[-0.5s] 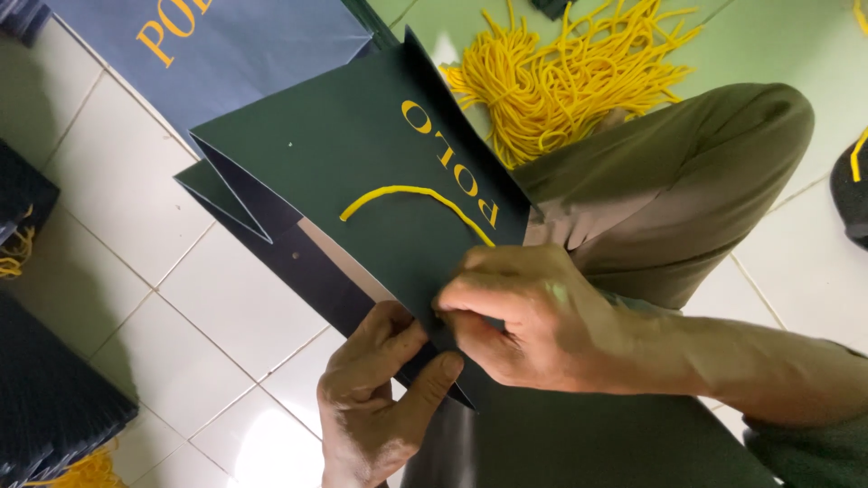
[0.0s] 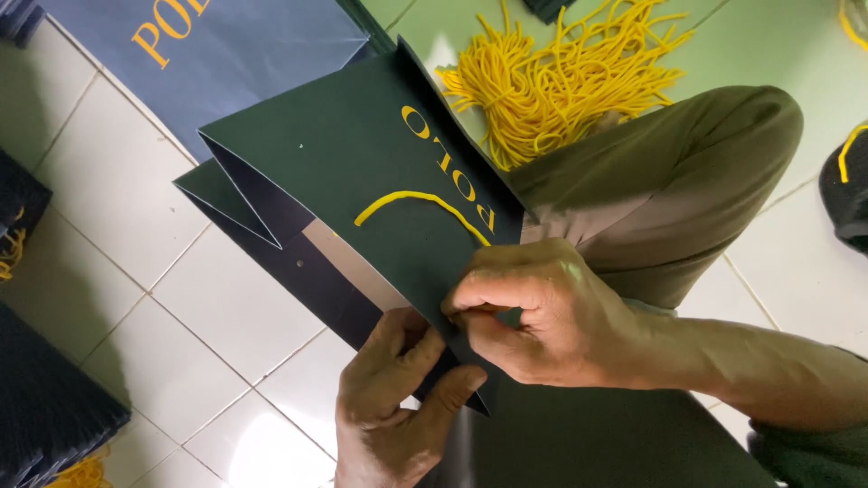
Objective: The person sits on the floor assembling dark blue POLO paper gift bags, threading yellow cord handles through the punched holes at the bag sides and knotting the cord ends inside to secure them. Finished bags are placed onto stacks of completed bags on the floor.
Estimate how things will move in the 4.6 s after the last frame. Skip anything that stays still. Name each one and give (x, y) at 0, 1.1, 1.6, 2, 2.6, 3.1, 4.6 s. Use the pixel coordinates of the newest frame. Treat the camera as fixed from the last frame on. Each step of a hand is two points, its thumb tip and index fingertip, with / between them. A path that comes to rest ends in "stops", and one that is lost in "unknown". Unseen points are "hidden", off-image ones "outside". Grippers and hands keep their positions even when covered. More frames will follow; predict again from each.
dark POLO paper gift bag: (373, 228) (374, 233) (387, 215) (396, 214) (390, 216) (390, 215) (406, 211)
yellow cord handle: (457, 213) (453, 209) (466, 200) (481, 198) (482, 205) (491, 201) (498, 214)
left hand: (488, 380)/(464, 338) (462, 348)/(462, 335) (447, 314)/(450, 299) (445, 315)/(454, 312) (472, 358)/(471, 317) (486, 358)/(479, 310) (491, 358)/(483, 326)
right hand: (479, 316)/(460, 320) (471, 324)/(444, 275) (469, 298)/(433, 283) (478, 296)/(441, 264) (490, 313)/(470, 304) (486, 306)/(480, 304) (499, 319)/(488, 299)

